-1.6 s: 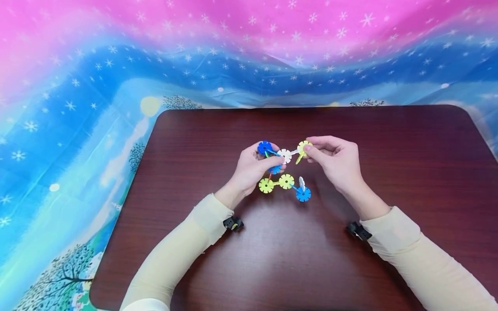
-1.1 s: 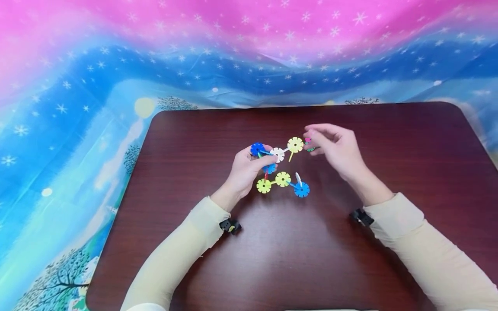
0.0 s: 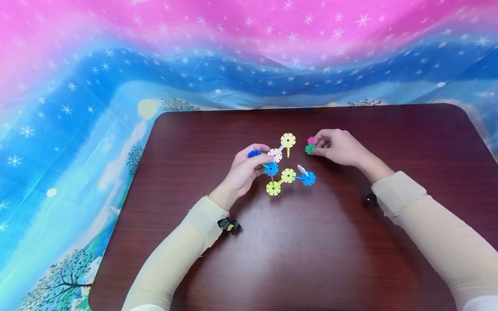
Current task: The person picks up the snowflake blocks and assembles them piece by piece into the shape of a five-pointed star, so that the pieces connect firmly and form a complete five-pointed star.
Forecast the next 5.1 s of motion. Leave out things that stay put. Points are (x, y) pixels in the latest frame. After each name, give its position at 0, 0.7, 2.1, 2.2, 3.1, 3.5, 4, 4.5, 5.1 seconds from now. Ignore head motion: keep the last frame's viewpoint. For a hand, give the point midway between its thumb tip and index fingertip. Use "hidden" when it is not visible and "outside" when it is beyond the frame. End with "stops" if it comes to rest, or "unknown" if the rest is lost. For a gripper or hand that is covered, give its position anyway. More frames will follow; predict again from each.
multicolored snowflake block chain: (271, 169) (277, 172) (286, 183) (287, 184) (239, 163) (217, 157) (223, 158) (241, 165) (265, 176)
green snowflake block: (310, 149) (298, 160) (295, 160) (296, 161) (239, 140) (213, 135) (221, 135) (243, 143) (271, 154)
orange and yellow snowflake block piece: hidden hidden hidden hidden (262, 159) (257, 161) (260, 163) (284, 156) (304, 148)
left hand: (275, 154) (282, 152) (291, 153) (291, 154) (232, 140) (207, 136) (215, 135) (237, 139) (267, 145)
right hand: (315, 149) (302, 158) (300, 160) (300, 160) (289, 140) (264, 157) (264, 165) (284, 156) (301, 146)

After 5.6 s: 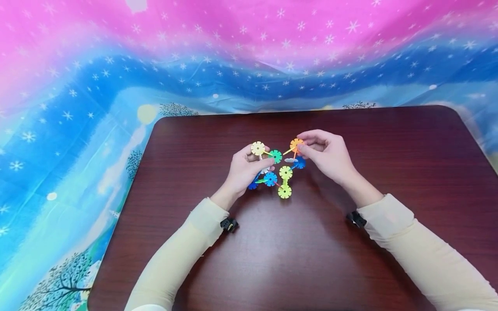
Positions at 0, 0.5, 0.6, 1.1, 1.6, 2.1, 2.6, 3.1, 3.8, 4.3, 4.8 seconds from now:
multicolored snowflake block chain: (270, 179) (272, 180) (273, 181) (274, 182) (274, 183) (282, 185) (289, 180) (290, 180) (291, 183) (297, 186) (294, 186)
green snowflake block: (275, 156) (277, 156) (277, 156) (278, 157) (276, 157) (273, 159) (272, 160) (276, 158) (277, 165) (278, 169) (276, 164)
orange and yellow snowflake block piece: (296, 146) (297, 146) (297, 145) (294, 150) (291, 146) (283, 143) (274, 143) (281, 140) (274, 146) (272, 150) (274, 151)
pink snowflake block: (309, 143) (309, 143) (309, 143) (309, 143) (309, 143) (309, 144) (310, 147) (294, 159) stops
left hand: (274, 156) (276, 155) (275, 155) (276, 156) (274, 155) (272, 159) (273, 154) (279, 152) (284, 153) (283, 153) (290, 159)
right hand: (301, 142) (302, 142) (303, 142) (300, 146) (314, 130) (312, 144) (314, 145) (299, 157) (296, 159) (293, 159) (298, 160)

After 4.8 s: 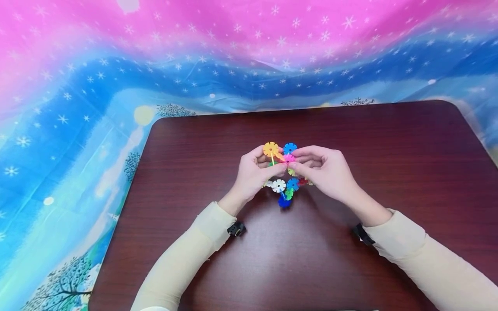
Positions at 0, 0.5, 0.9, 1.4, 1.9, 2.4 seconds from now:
right hand: (295, 159) (294, 160) (303, 158) (305, 157) stops

